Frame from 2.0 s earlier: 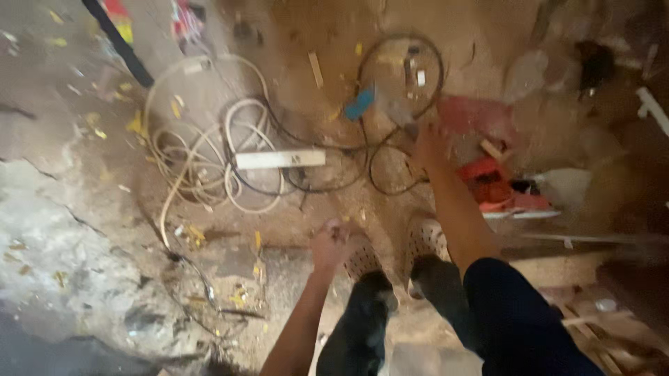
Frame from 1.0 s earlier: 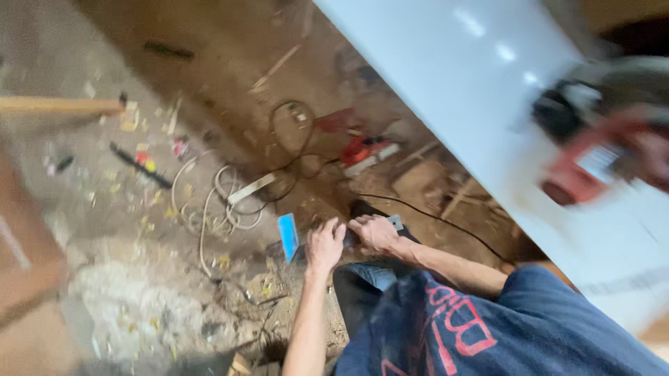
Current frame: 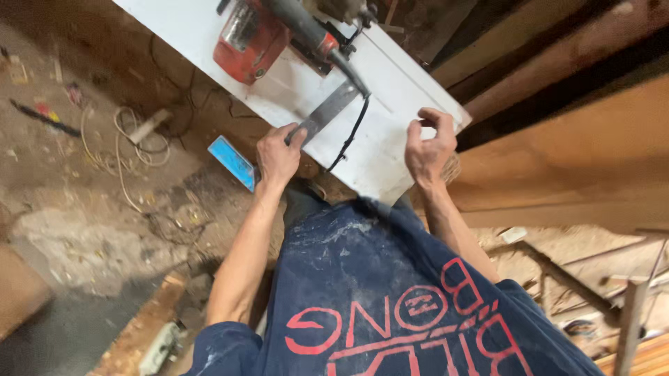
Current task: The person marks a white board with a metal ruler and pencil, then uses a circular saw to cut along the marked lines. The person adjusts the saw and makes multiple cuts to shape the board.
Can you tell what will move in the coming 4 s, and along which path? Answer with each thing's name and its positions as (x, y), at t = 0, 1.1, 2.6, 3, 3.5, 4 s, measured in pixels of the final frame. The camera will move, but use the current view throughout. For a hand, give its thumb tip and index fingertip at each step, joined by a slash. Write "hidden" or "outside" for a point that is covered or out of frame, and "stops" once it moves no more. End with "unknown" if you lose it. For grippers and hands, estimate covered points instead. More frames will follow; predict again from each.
metal try square with blue handle: (298, 134) (335, 111) (345, 110) stops
left hand: (304, 132)/(295, 125) (344, 111)/(340, 112) (351, 129)/(331, 108) stops
right hand: (415, 121)/(422, 111) (401, 50)/(400, 45) (403, 45)/(395, 43) stops

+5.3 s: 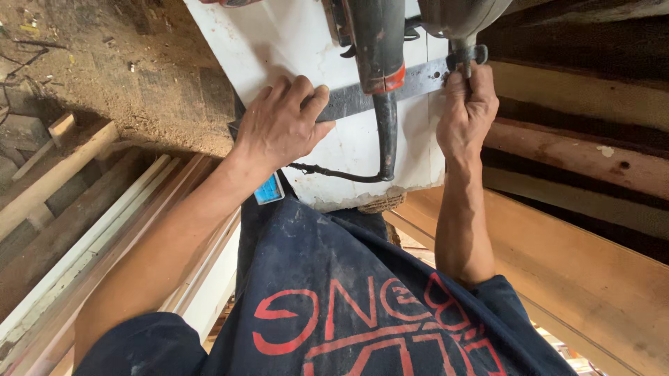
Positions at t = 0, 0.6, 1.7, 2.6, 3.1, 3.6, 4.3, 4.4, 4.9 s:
right hand: (456, 72)/(452, 72) (459, 70)/(452, 70) (450, 68)/(450, 60) (456, 68)/(452, 57) stops

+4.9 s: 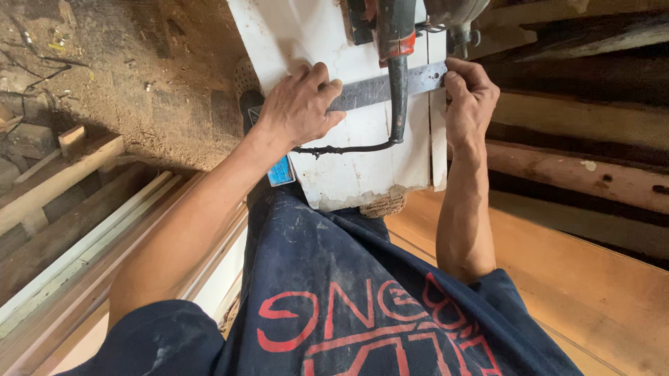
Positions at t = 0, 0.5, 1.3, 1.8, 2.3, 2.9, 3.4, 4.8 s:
metal try square with blue handle: (349, 96) (325, 92) (170, 65) (162, 35) (72, 46) outside outside hidden
red and grey circular saw: (399, 15) (399, 15) (399, 15) (399, 15) (399, 15) (399, 15) (399, 15) outside
left hand: (342, 118)/(334, 88) (322, 115)/(313, 86) (185, 77)/(173, 74) (170, 38)/(166, 39) (86, 63)/(86, 69) (7, 38)/outside outside outside
right hand: (452, 74)/(446, 61) (447, 77)/(448, 60) (411, 146)/(425, 136) (181, 130)/(183, 118) (105, 132)/(104, 117) (137, 100)/(169, 77) (229, 69)/(259, 50) outside

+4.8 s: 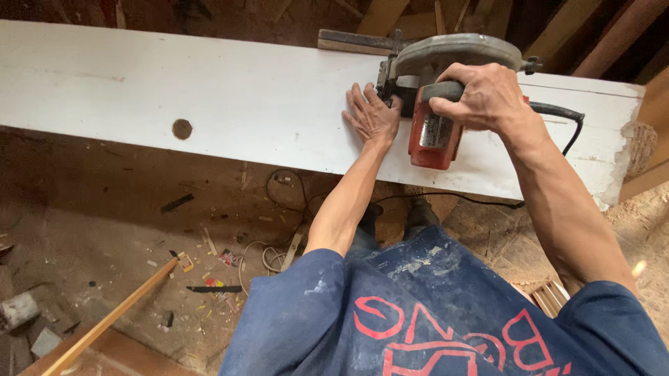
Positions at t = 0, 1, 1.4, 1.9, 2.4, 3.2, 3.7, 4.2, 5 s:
red and grey circular saw: (447, 96) (395, 88) (379, 86) (363, 77) (337, 73) (305, 74) (298, 72) (286, 76) (260, 73)
left hand: (395, 99)/(369, 85) (354, 90)/(325, 81) (339, 90)/(308, 80) (319, 87)/(291, 75) (298, 83)/(271, 73) (274, 83)/(251, 74) (265, 80)/(243, 71) (255, 82)/(228, 67) (236, 79)/(215, 65)
right hand: (434, 101)/(445, 85) (374, 95)/(387, 81) (357, 92)/(367, 76) (327, 87)/(337, 65) (296, 81)/(306, 61) (263, 76)/(278, 62) (250, 77)/(262, 60) (238, 77)/(249, 61) (199, 71)/(210, 53)

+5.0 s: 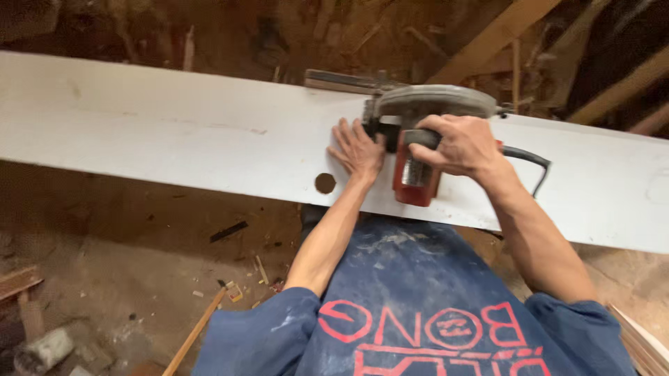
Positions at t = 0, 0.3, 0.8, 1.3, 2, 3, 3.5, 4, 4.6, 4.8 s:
red and grey circular saw: (429, 136) (408, 138) (412, 140) (408, 133) (375, 123) (339, 125) (323, 122) (301, 121) (284, 116) (278, 114)
left hand: (381, 134)/(356, 120) (363, 138)/(338, 124) (363, 138)/(338, 122) (364, 134)/(339, 117) (338, 125)/(310, 108) (303, 125)/(278, 109) (288, 124)/(263, 109) (270, 122)/(242, 110) (256, 120)/(232, 112) (251, 119)/(229, 112)
right hand: (412, 148)/(420, 129) (391, 152)/(402, 134) (394, 153)/(404, 136) (394, 147)/(401, 127) (355, 139)/(360, 118) (312, 136)/(321, 115) (289, 135)/(300, 119) (262, 133)/(279, 115) (247, 130)/(258, 109) (243, 129)/(253, 108)

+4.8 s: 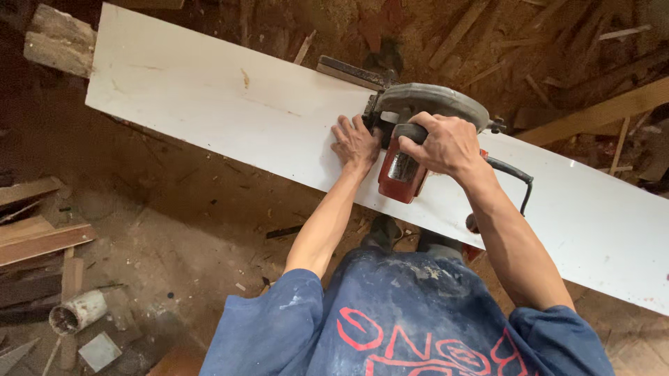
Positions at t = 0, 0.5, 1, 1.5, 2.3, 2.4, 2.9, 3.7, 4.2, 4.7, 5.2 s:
red and grey circular saw: (421, 133) (417, 132) (416, 131) (415, 131) (418, 131) (416, 129) (383, 125) (351, 112) (325, 100) (305, 94) (288, 92)
left hand: (378, 131)/(356, 120) (374, 127)/(353, 117) (374, 125)/(353, 111) (374, 125)/(352, 115) (376, 127)/(354, 115) (373, 127)/(351, 115) (345, 119)/(322, 103) (317, 107)/(294, 93) (297, 99)/(275, 85) (279, 94)/(259, 79) (263, 90)/(241, 75)
right hand: (402, 141)/(413, 123) (399, 137)/(408, 119) (398, 138)/(408, 122) (397, 136)/(411, 121) (397, 138)/(408, 120) (395, 137)/(405, 120) (358, 127)/(371, 113) (317, 109)/(333, 96) (290, 97)/(304, 87) (265, 89)/(281, 76) (245, 83)/(265, 77)

